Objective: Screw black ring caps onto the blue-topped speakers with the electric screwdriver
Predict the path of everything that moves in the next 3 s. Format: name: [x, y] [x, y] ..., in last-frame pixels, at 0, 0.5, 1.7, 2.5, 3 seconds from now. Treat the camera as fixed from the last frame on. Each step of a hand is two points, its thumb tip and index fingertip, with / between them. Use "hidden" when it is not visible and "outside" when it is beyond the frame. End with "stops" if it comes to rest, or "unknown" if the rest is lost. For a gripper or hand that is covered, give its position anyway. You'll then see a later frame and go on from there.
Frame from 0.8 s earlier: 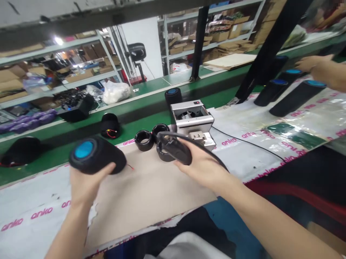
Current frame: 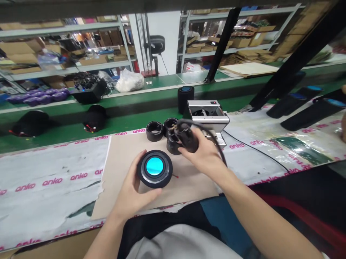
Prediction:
black cylindrical speaker with blue top: [155, 171] [167, 168] [171, 171] [183, 163] [183, 162]
black corded electric screwdriver: [185, 137] [185, 171] [189, 154] [304, 87] [259, 94]
left hand: [161, 186]/[145, 152] [191, 181]/[155, 147] [186, 188]/[157, 146] [196, 170]/[179, 144] [196, 170]/[179, 143]
right hand: [180, 146]/[182, 136] [187, 182]/[180, 170] [177, 182]/[181, 155] [308, 67]/[263, 97] [252, 76]/[236, 106]

